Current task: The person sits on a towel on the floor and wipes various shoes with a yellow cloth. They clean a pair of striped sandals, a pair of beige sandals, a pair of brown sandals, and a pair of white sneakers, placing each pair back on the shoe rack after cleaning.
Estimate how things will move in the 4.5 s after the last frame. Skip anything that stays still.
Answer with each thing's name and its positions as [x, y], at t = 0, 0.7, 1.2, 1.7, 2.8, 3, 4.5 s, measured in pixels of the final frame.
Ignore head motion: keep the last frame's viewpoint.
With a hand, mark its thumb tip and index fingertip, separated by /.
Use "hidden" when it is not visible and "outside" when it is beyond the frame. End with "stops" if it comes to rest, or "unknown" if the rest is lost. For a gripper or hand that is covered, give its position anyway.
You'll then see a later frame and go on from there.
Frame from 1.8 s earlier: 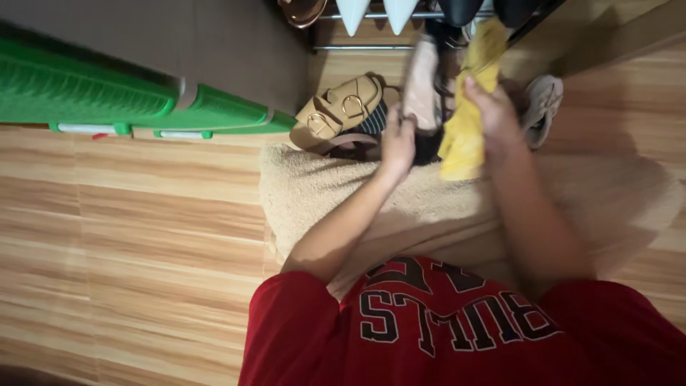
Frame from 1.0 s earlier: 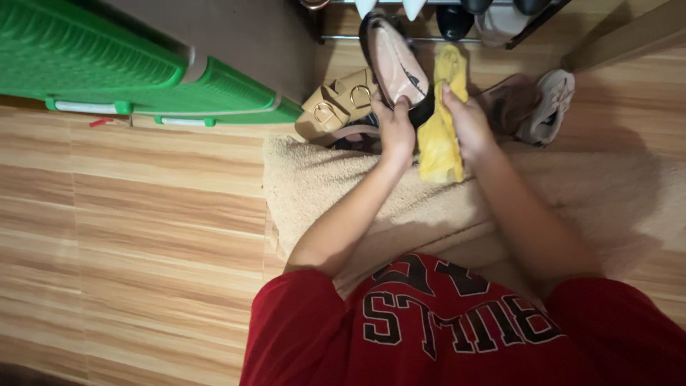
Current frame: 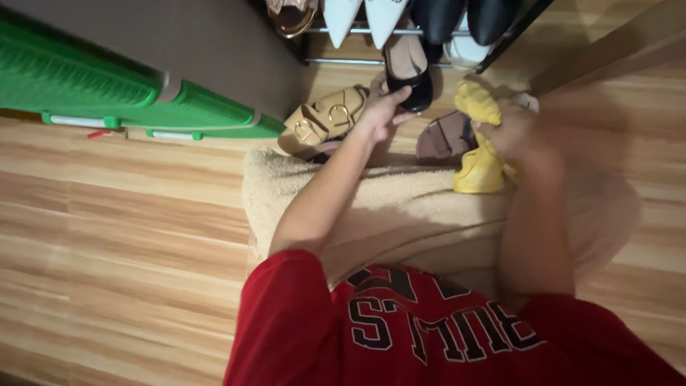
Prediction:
yellow cloth: [479, 145] [481, 140] [483, 133] [514, 113] [455, 139] [431, 155] [499, 119]
pair of tan buckle sandals: [324, 121] [324, 121] [324, 121] [324, 121] [339, 121] [339, 122] [428, 126]
left hand: [408, 88]/[390, 71] [419, 33]/[428, 37] [429, 33]/[433, 38] [429, 39]/[426, 34] [343, 114]/[324, 97] [344, 138]/[336, 103] [442, 133]/[458, 89]
right hand: [477, 124]/[497, 107] [475, 118]/[494, 99] [481, 109]/[503, 93] [521, 89]/[555, 71] [450, 132]/[454, 111] [420, 153]/[431, 127] [495, 110]/[514, 86]

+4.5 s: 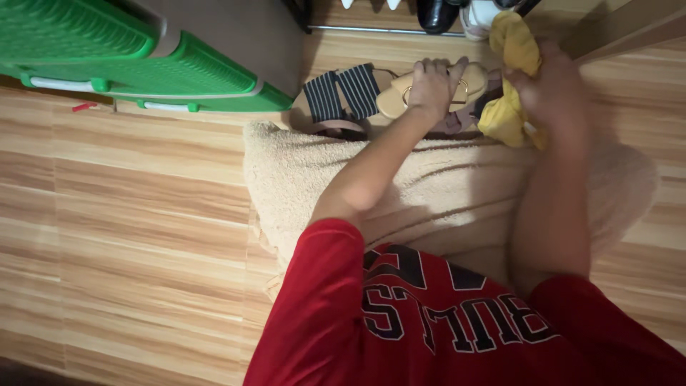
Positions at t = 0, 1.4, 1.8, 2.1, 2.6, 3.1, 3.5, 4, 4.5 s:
yellow cloth: [511, 84] [447, 102] [454, 95] [476, 62] [430, 69] [429, 69] [464, 75] [474, 74] [378, 124]
pair of tan buckle sandals: [434, 91] [416, 115] stops
black striped slide sandal: [322, 101] [345, 85] [347, 69] [392, 72] [405, 83] [402, 84] [413, 81] [393, 81] [346, 61]
left hand: [445, 101]/[466, 53] [346, 72]/[339, 56] [333, 55]/[322, 40] [363, 62]/[366, 65] [378, 71]/[385, 69] [377, 74]/[385, 70] [388, 82]/[394, 76] [379, 96]/[388, 92] [347, 79]/[360, 72]
right hand: [508, 74]/[530, 48] [441, 101]/[452, 74] [449, 72]/[468, 52] [471, 56]/[501, 23] [417, 81]/[422, 57] [427, 87]/[429, 54] [464, 60]/[484, 23] [473, 71]/[495, 28] [388, 145]/[377, 111]

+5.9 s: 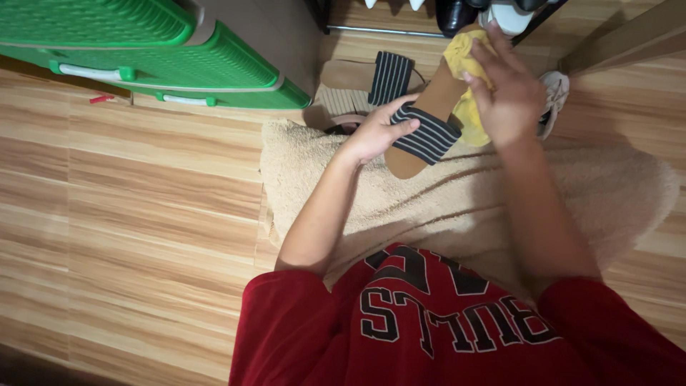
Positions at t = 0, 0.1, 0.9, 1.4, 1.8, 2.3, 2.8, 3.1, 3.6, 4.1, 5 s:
yellow cloth: [469, 70] [457, 69] [543, 89] [532, 92] [522, 92] [518, 90] [507, 118] [500, 141] [467, 139] [509, 117] [506, 45]
black striped slide sandal: [434, 116] [436, 114] [488, 106] stops
black striped slide sandal: [379, 77] [379, 77] [379, 77] [379, 77] [379, 77] [398, 79] [404, 60] [402, 57] [452, 87] [479, 100] [474, 77]
left hand: [418, 124]/[422, 96] [421, 123]/[423, 95] [454, 94]/[460, 60] [441, 69]/[438, 55] [358, 64]/[342, 64] [399, 81]/[381, 70] [407, 75]/[392, 78] [397, 68]/[380, 77] [429, 78]/[405, 93] [449, 96]/[435, 52] [448, 78]/[450, 67]
right hand: [470, 77]/[474, 50] [456, 84]/[454, 59] [561, 41]/[570, 25] [543, 56]/[553, 26] [538, 59]/[544, 31] [523, 61]/[534, 33] [492, 92]/[498, 85] [475, 122]/[481, 116] [453, 94]/[458, 71] [495, 84]/[501, 61] [510, 65]/[507, 36]

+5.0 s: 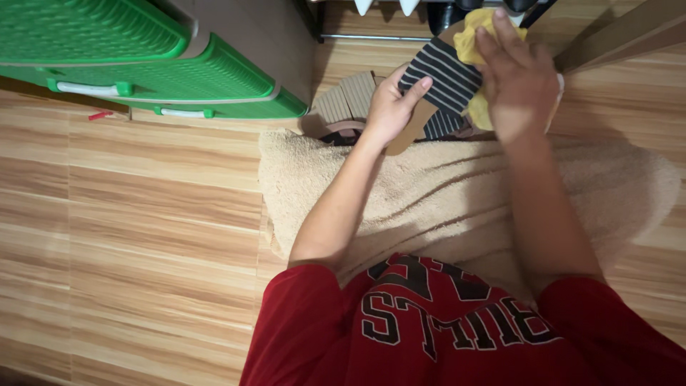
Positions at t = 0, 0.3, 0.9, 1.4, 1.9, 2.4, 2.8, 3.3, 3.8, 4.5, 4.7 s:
yellow cloth: [479, 48] [469, 57] [424, 74] [406, 94] [393, 121] [522, 97] [543, 112] stops
black striped slide sandal: [444, 124] [444, 124] [444, 124] [444, 124] [444, 124] [444, 124] [444, 124] [444, 124] [453, 93] [490, 90] [503, 90]
black striped slide sandal: [437, 81] [431, 80] [418, 60] [374, 52] [354, 50] [384, 58] [451, 89] [554, 45] [577, 34] [568, 37] [553, 42]
left hand: [430, 81]/[432, 70] [425, 76]/[427, 71] [406, 68]/[415, 69] [357, 53]/[363, 45] [340, 49]/[347, 45] [369, 50]/[376, 49] [431, 75]/[435, 82] [399, 79]/[388, 78] [403, 101]/[398, 101] [378, 87]/[384, 90] [380, 85]/[388, 89]
right hand: [488, 66]/[483, 38] [476, 67]/[471, 42] [419, 102]/[417, 76] [415, 111]/[400, 97] [407, 139]/[386, 128] [521, 87]/[523, 70] [539, 37]/[515, 38] [658, 9]/outside [678, 12]/outside [663, 5]/outside [644, 7]/[638, 4]

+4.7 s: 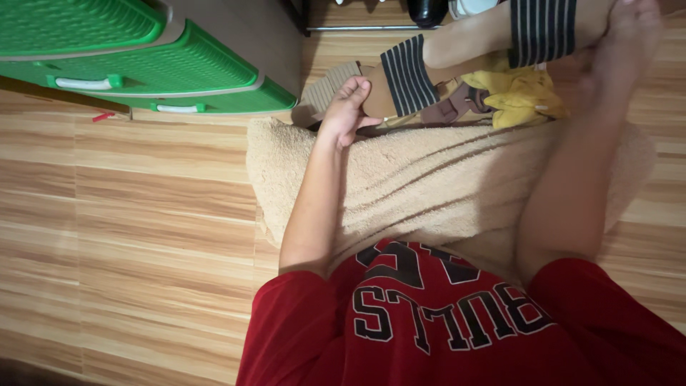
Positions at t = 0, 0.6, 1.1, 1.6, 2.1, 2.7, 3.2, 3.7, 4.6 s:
black striped slide sandal: [413, 75] [405, 66] [407, 64] [398, 91] [395, 71] [422, 80] [427, 112] [360, 109] [341, 39]
black striped slide sandal: [531, 32] [500, 40] [479, 46] [460, 49] [508, 27] [476, 49] [471, 72] [372, 66] hidden
left hand: [366, 80]/[373, 84] [366, 74]/[375, 71] [369, 74]/[362, 66] [384, 83]/[373, 75] [367, 75]/[372, 78] [399, 81]/[404, 87] [392, 124]/[398, 118] [357, 136]/[362, 128] [336, 40]/[338, 36]
right hand: outside [589, 1]/[576, 13] [548, 16]/outside [534, 24]/[523, 3] outside [534, 22]/[538, 3] [519, 34]/[509, 29] [462, 68]/[452, 62] [445, 86]/[438, 77]

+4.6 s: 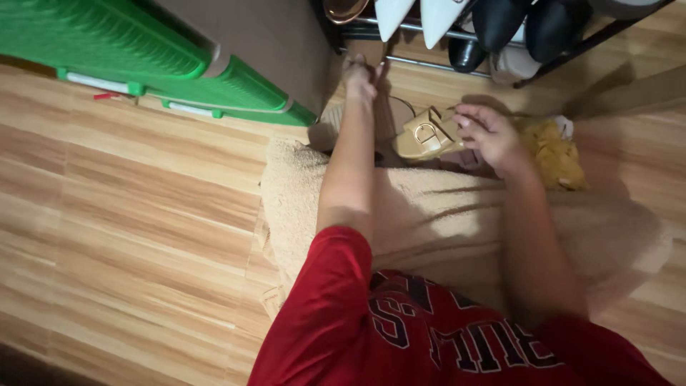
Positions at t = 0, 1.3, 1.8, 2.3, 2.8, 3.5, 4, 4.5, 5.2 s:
yellow cloth: [555, 155] [555, 155] [504, 134] [488, 125] [487, 114] [543, 120] [478, 101] [488, 109] [456, 104]
beige ribbed slide sandal: [381, 116] [369, 134] [382, 148] [433, 189] [457, 153] [499, 213] [470, 197] [464, 178] [445, 198]
left hand: [357, 52]/[359, 48] [378, 93]/[378, 85] [372, 90]/[372, 76] [410, 100]/[413, 90] [401, 127]/[410, 83] [427, 113]/[430, 93] [419, 116]/[423, 95] [422, 110]/[425, 95] [413, 96]/[417, 80]
right hand: [464, 120]/[458, 109] [481, 112]/[483, 95] [518, 135]/[542, 113] [483, 118]/[495, 94] [490, 98]/[499, 83] [574, 84]/[611, 53] [467, 113]/[465, 84] [491, 108]/[492, 78] [458, 119]/[447, 97]

